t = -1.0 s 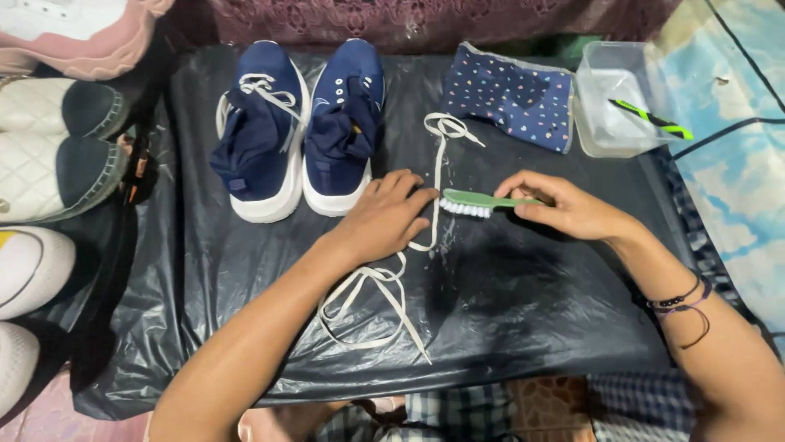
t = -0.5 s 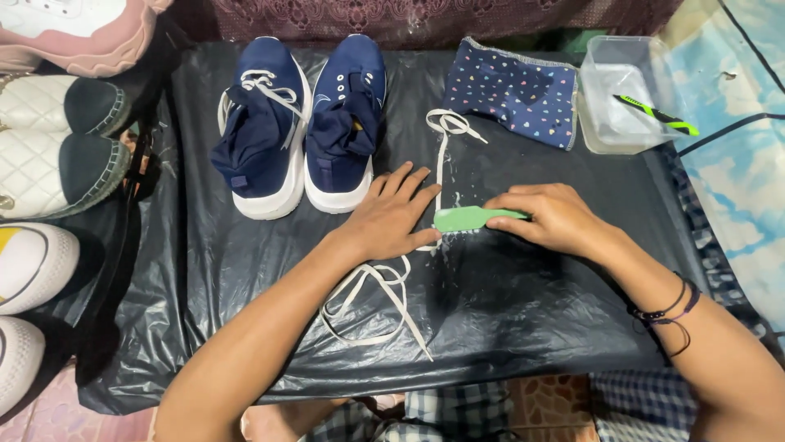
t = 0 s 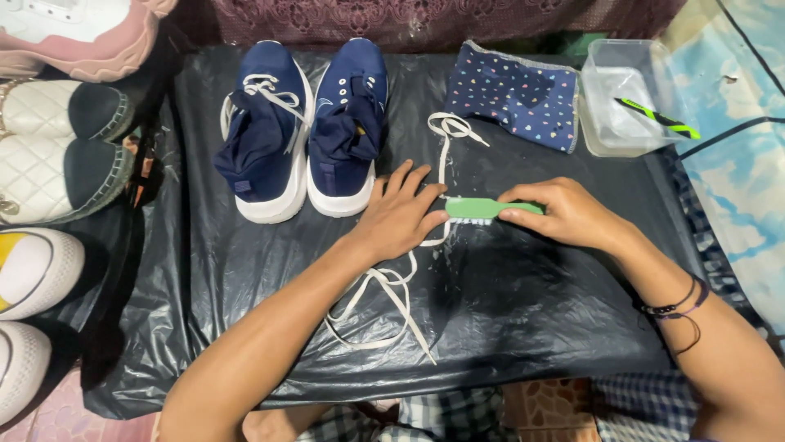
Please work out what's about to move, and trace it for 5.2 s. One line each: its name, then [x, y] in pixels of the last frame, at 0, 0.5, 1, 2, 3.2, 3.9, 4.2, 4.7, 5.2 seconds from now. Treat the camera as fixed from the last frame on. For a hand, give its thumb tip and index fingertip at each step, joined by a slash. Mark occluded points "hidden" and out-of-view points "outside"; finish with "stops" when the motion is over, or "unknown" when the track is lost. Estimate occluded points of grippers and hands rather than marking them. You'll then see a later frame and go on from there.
green scrub brush: [491, 209] [499, 197] [496, 196] [488, 205] [483, 221] [482, 215] [475, 214] [480, 209] [485, 204]
loose white shoelace: [432, 243] [434, 243] [437, 243] [429, 258] [428, 263] [430, 265] stops
left hand: [445, 213]/[442, 189] [452, 209]/[438, 195] [451, 204]/[432, 202] [441, 236]/[427, 204] [450, 270]/[426, 181] [450, 259]/[437, 189] [449, 269]/[441, 188] stops
right hand: [505, 215]/[496, 210] [512, 206]/[502, 196] [509, 201]/[499, 196] [501, 209]/[492, 203] [494, 225]/[480, 202] [494, 224]/[479, 204] [487, 228]/[472, 212] [489, 233]/[482, 224] [493, 228]/[482, 212]

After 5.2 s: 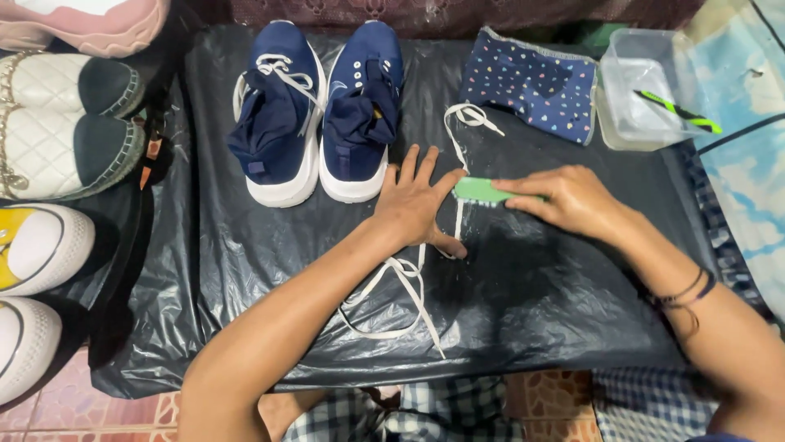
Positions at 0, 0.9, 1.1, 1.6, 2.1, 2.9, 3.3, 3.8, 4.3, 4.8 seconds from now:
green scrub brush: [500, 190] [505, 205] [501, 189] [497, 190] [500, 190] [498, 189] [500, 199] [501, 185] [517, 154] [526, 171]
left hand: [466, 260]/[461, 174] [465, 261]/[462, 172] [467, 261]/[461, 171] [466, 261]/[461, 171] [467, 262]/[461, 171] [468, 263]/[464, 169] [470, 236]/[461, 173] [468, 257]/[475, 175] [471, 251]/[470, 194] [468, 248]/[471, 188]
right hand: [508, 215]/[497, 199] [515, 216]/[497, 195] [511, 211]/[492, 189] [508, 215]/[488, 197] [511, 213]/[488, 194] [506, 206]/[482, 186] [509, 214]/[484, 199] [513, 197]/[491, 185] [534, 171]/[514, 152] [547, 180]/[528, 160]

